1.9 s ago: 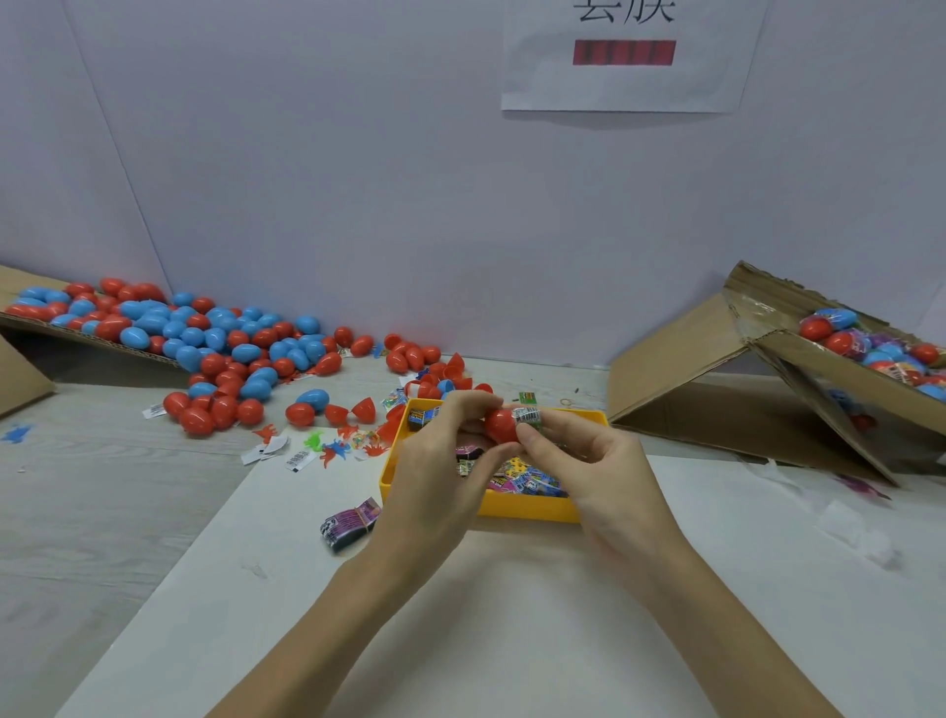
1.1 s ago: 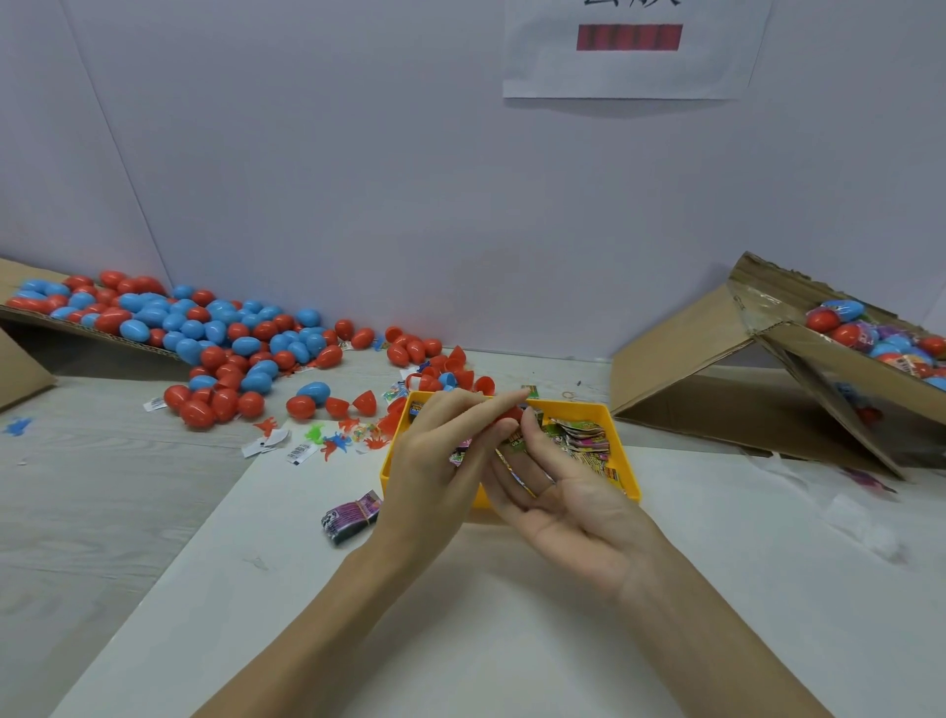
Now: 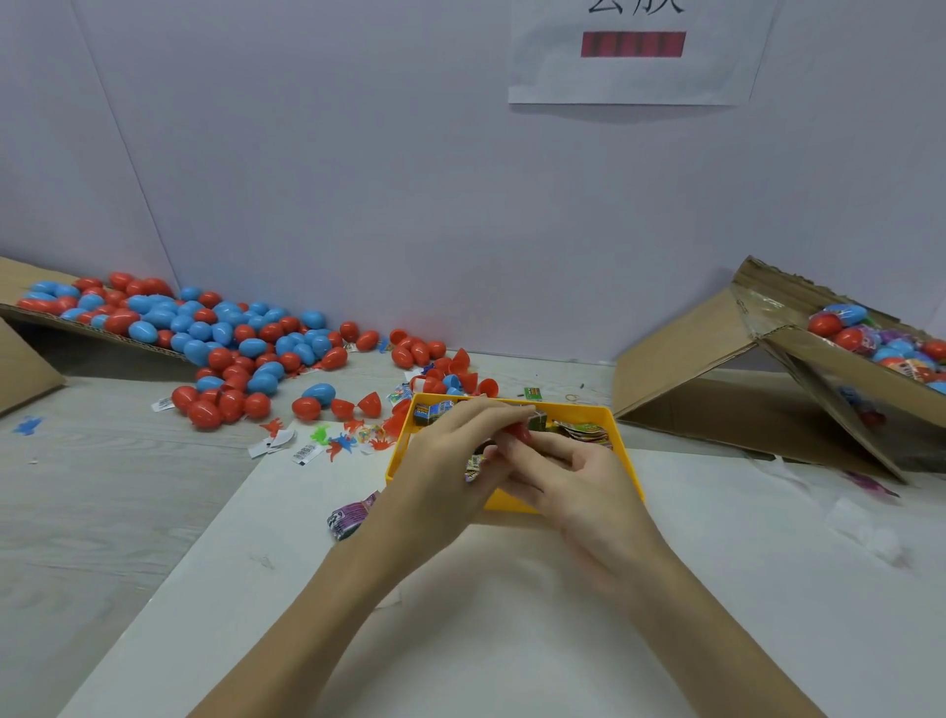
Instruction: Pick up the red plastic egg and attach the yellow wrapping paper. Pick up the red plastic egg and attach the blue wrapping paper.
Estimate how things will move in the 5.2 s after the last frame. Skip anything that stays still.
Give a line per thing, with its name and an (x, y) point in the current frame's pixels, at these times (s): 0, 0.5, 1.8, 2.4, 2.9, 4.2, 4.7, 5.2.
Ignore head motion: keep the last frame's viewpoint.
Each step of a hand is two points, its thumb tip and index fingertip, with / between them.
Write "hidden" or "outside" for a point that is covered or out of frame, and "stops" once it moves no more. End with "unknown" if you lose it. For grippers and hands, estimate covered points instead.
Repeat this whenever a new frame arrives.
red plastic egg: (516, 432) (519, 444) (925, 331) stops
red plastic egg: (334, 360) (334, 360) (334, 360) hidden hidden (521, 442) (463, 408) (464, 405)
left hand: (507, 450)/(526, 404) (517, 459)/(526, 423) (507, 467)/(507, 445) (368, 340)/(363, 343) (346, 359)/(342, 365) (534, 455)/(523, 419) (444, 387)/(472, 381) (445, 388)/(469, 381)
right hand: (502, 433)/(495, 429) (504, 443)/(514, 429) (623, 382)/(601, 375) (579, 416)/(558, 405) (579, 418)/(559, 408) (532, 430)/(525, 430) (533, 460)/(489, 451) (504, 466)/(493, 474)

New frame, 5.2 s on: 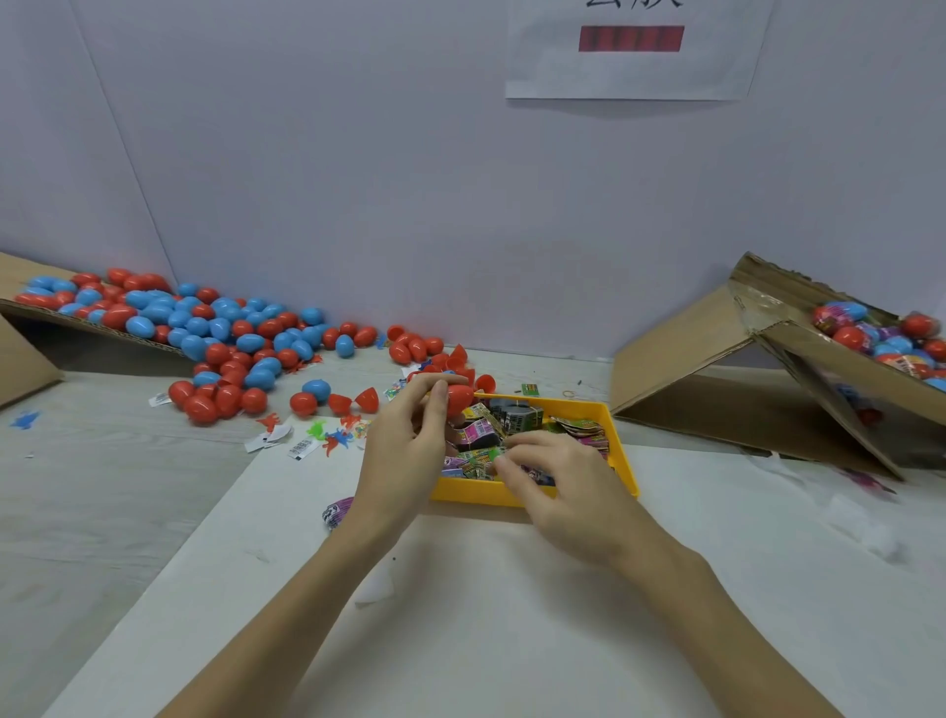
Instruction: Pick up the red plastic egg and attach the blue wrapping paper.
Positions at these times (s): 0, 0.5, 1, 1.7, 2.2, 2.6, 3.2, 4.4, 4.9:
red plastic egg: (458, 398) (460, 402) (455, 416) (448, 436) (479, 429) (508, 425) (509, 419) (511, 410) (515, 414)
yellow wrapper sleeve: hidden hidden (533, 436) (501, 436) (543, 432) (539, 429) (529, 413) (530, 420) (527, 429)
left hand: (440, 382)/(464, 375) (444, 386)/(465, 376) (465, 421)/(497, 429) (488, 416)/(490, 416) (493, 423)/(505, 389) (517, 439)/(518, 402) (512, 437)/(512, 396) (520, 434)/(514, 380) (516, 431)/(522, 385)
right hand: (499, 460)/(489, 469) (525, 447)/(517, 445) (516, 448)/(533, 441) (520, 430)/(524, 408) (547, 416)/(544, 433) (544, 416)/(538, 438) (535, 430)/(533, 417) (537, 413)/(512, 412) (527, 409)/(505, 409)

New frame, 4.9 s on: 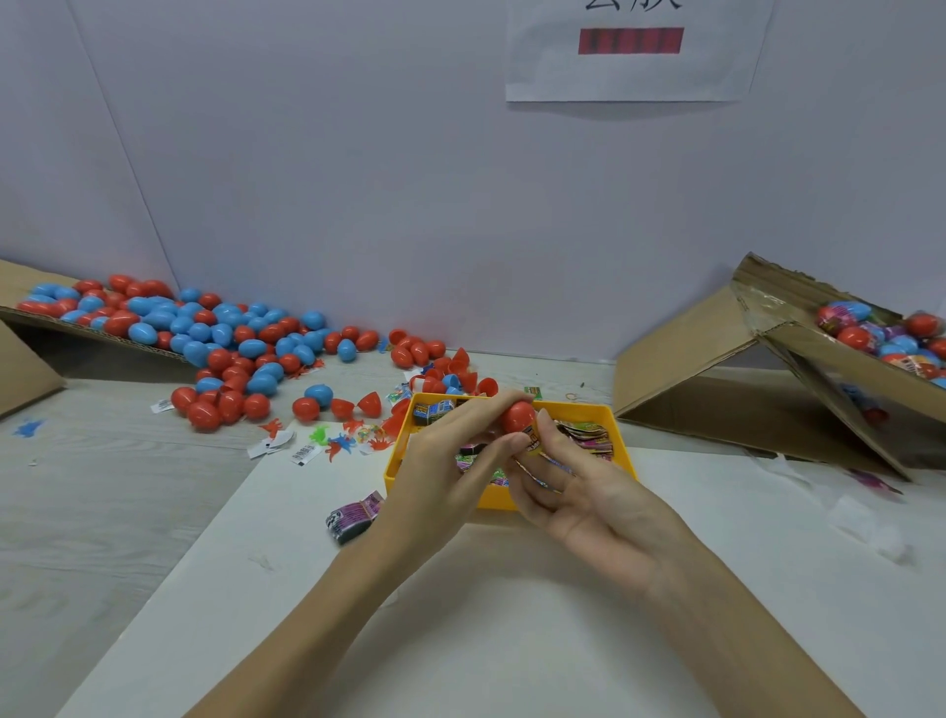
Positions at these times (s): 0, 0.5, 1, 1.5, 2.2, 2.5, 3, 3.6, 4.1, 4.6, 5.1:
red plastic egg: (519, 419) (523, 425) (526, 439) (529, 451) (921, 317) hidden hidden hidden hidden hidden hidden
red plastic egg: (402, 357) (402, 357) (402, 357) (402, 357) (402, 357) (402, 357) (434, 379) (489, 417) (525, 442) (529, 437) (522, 443)
yellow wrapper sleeve: (531, 434) (529, 441) hidden hidden (921, 317) hidden hidden hidden hidden hidden hidden
left hand: (520, 435)/(525, 389) (515, 429)/(530, 396) (519, 463)/(535, 422) (516, 469)/(536, 435) (499, 452)/(493, 425) (473, 391)/(459, 376) (416, 353)/(413, 355) (502, 428)/(491, 400) (541, 463)/(531, 410) (530, 451)/(526, 403) (533, 453)/(526, 419)
right hand: (531, 413)/(509, 413) (530, 410)/(507, 411) (517, 439)/(508, 433) (509, 446)/(516, 437) (698, 305)/(649, 328) (566, 412)/(542, 424) (569, 416)/(544, 428) (565, 420)/(542, 428) (528, 443)/(528, 423) (531, 434)/(538, 433) (540, 427)/(535, 434)

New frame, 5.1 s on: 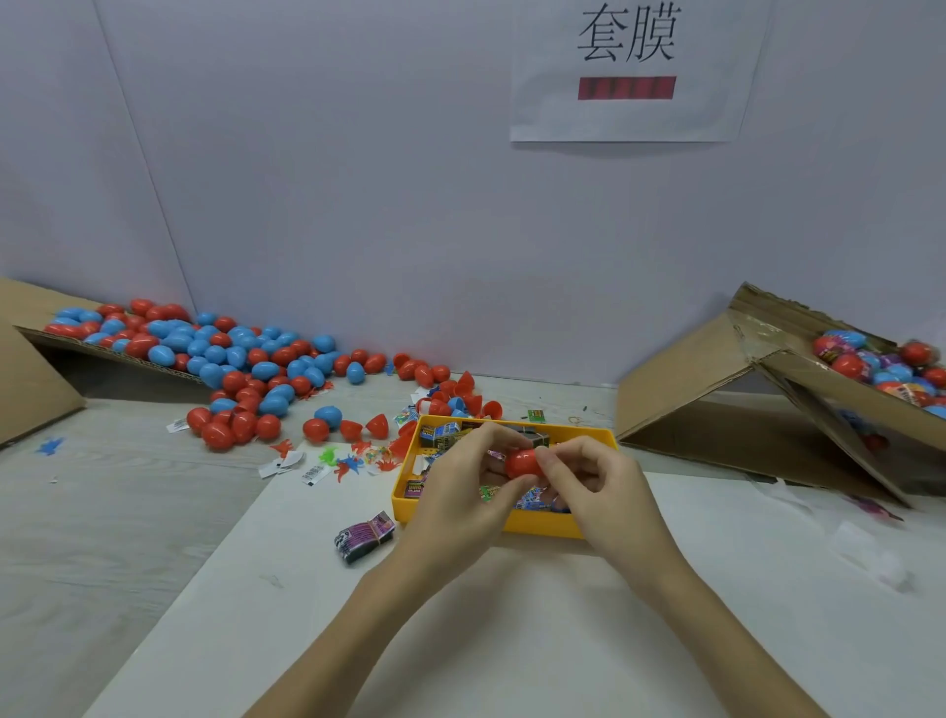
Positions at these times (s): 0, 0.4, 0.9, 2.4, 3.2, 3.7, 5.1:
red plastic egg: (525, 465) (515, 462) (497, 447) (471, 463) (490, 468) (510, 461) (515, 451)
blue wrapper sleeve: hidden hidden hidden (520, 447) (535, 477) (539, 457) (535, 443)
left hand: (536, 476)/(529, 442) (531, 473)/(523, 436) (498, 439)/(513, 427) (528, 460)/(520, 462) (521, 475)/(523, 434) (526, 468)/(522, 442) (521, 456)/(520, 424)
right hand: (543, 449)/(538, 457) (541, 452)/(531, 452) (539, 478)/(534, 506) (528, 451)/(529, 435) (534, 472)/(534, 473) (551, 449)/(543, 452) (544, 454)/(541, 434)

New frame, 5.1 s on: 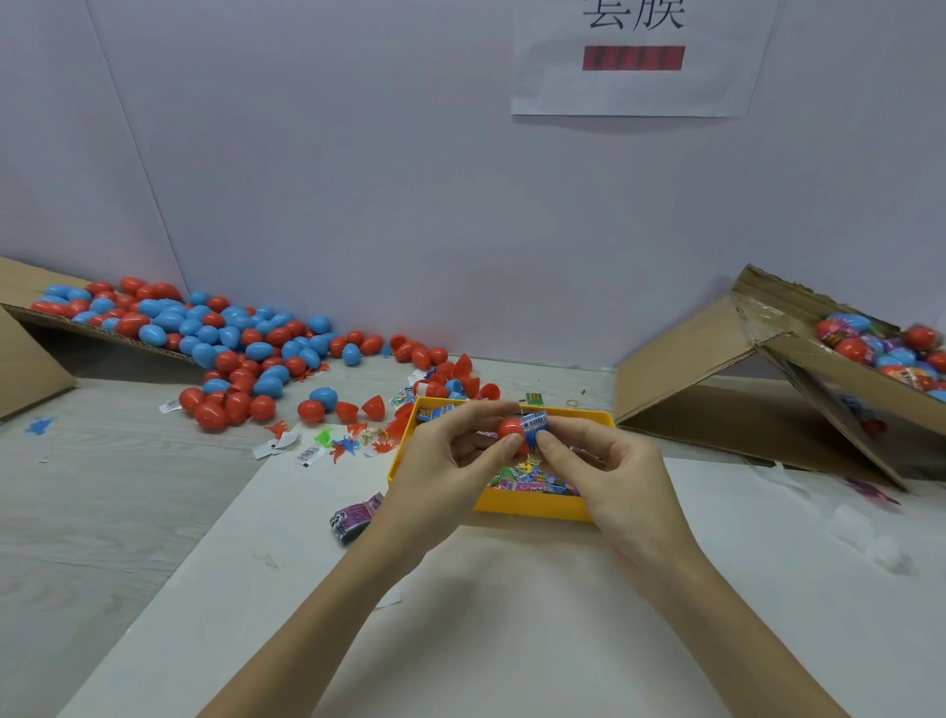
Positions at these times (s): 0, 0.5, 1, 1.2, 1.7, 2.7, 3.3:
red plastic egg: (513, 432) (522, 422) (528, 430) (525, 430) (522, 431) (532, 442) (540, 423)
blue wrapper sleeve: (534, 425) (543, 431) (543, 449) (539, 450) (541, 438) (550, 439) (535, 423)
left hand: (519, 438)/(519, 405) (528, 444)/(528, 383) (520, 442)/(539, 398) (524, 437)/(541, 405) (526, 440)/(537, 402) (536, 462)/(536, 415) (530, 442)/(526, 408)
right hand: (542, 435)/(539, 415) (541, 424)/(517, 419) (538, 425)/(511, 426) (534, 424)/(502, 429) (547, 419)/(501, 441) (516, 444)/(546, 439) (553, 419)/(557, 412)

